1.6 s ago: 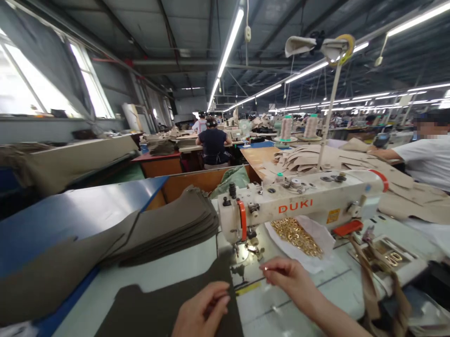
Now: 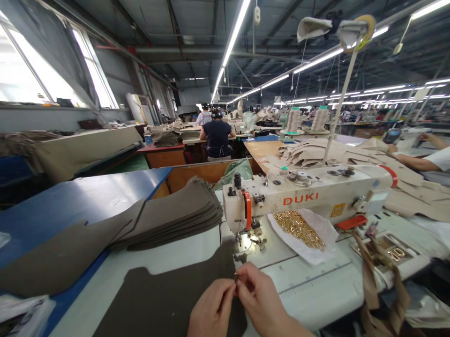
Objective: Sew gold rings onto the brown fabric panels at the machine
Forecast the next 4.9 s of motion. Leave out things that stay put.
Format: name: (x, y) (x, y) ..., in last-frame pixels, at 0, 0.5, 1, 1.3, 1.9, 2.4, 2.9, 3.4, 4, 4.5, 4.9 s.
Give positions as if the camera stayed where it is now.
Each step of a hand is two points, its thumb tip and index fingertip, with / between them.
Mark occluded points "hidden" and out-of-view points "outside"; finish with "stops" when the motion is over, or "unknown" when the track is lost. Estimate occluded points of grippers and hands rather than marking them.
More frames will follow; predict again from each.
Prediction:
small gold ring: (236, 278) (236, 294) (233, 293) (231, 300) (231, 306) (233, 298) (233, 291) (231, 291) (227, 290) (225, 260) hidden
small dark fabric tab: (234, 284) (231, 292) (226, 295) (226, 305) (231, 302) (230, 295) (232, 290) (231, 291) (229, 290) (229, 259) (231, 262)
left hand: (230, 290)/(236, 290) (239, 295)/(230, 289) (233, 294)/(232, 293) (234, 305)/(231, 305) (226, 314)/(225, 310) (234, 305)/(235, 299) (228, 296)/(229, 298) (228, 297)/(228, 301) (223, 294)/(224, 297) (220, 269)/(225, 257) (226, 263)/(231, 268)
right hand: (238, 284)/(235, 287) (234, 296)/(237, 292) (230, 294)/(234, 291) (229, 301)/(234, 299) (240, 314)/(236, 315) (240, 305)/(236, 310) (236, 296)/(236, 292) (233, 296)/(231, 298) (238, 291)/(235, 299) (232, 262)/(232, 265) (233, 263)/(233, 268)

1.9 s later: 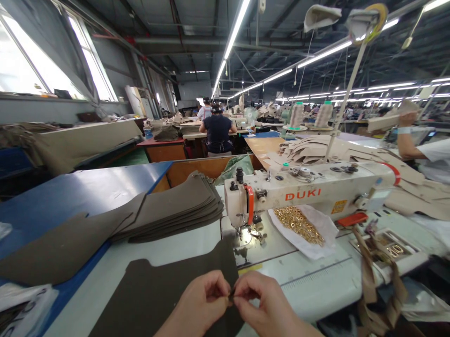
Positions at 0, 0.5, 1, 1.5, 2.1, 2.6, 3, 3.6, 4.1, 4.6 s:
dark brown fabric panel: (176, 294) (176, 294) (176, 294) (176, 294) (176, 294) (176, 294) (176, 292) (182, 289) (184, 285) (185, 282)
small gold ring: (231, 298) (233, 290) (233, 283) (231, 283) (227, 283) (225, 254) hidden hidden hidden hidden
small dark fabric tab: (231, 294) (230, 287) (232, 282) (231, 283) (230, 283) (229, 253) (232, 255) hidden hidden hidden
left hand: (226, 305)/(225, 301) (234, 297)/(236, 291) (229, 288)/(229, 291) (228, 290)/(228, 293) (223, 287)/(224, 289) (220, 262)/(225, 251) (226, 257)/(231, 262) stops
right hand: (240, 306)/(236, 307) (241, 297)/(237, 301) (236, 288)/(236, 285) (233, 288)/(232, 290) (238, 283)/(235, 292) (232, 255)/(232, 259) (233, 257)/(233, 261) (245, 263)/(242, 267) (240, 292)/(238, 282) (243, 297)/(243, 289)

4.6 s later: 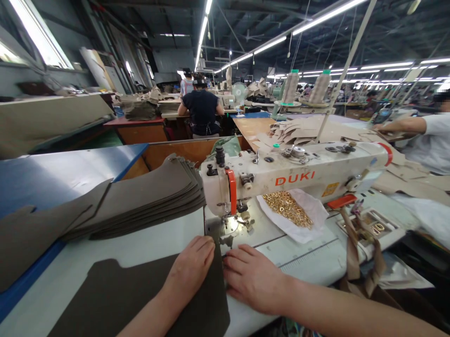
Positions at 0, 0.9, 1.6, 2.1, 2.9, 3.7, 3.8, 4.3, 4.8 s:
dark brown fabric panel: (148, 293) (150, 290) (149, 290) (150, 288) (149, 289) (171, 258) (172, 257) (171, 255) (170, 261)
left hand: (210, 247)/(217, 251) (213, 247)/(218, 253) (208, 250)/(219, 248) (212, 246)/(219, 248) (207, 249)/(219, 248) (222, 227)/(228, 231) (222, 226)/(228, 229) (221, 225)/(227, 227) (220, 229)/(227, 227)
right hand: (227, 290)/(227, 281) (219, 276)/(216, 272) (220, 264)/(218, 260) (220, 265)/(220, 264) (220, 264)/(218, 261) (230, 243)/(229, 241) stops

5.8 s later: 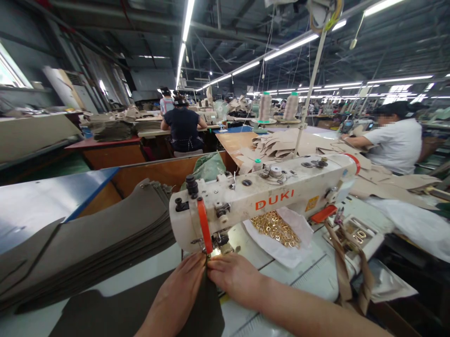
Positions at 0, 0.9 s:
dark brown fabric panel: (139, 316) outside
left hand: (193, 277)/(208, 264) (184, 316)/(199, 296)
right hand: (209, 283)/(214, 282) (200, 332)/(203, 327)

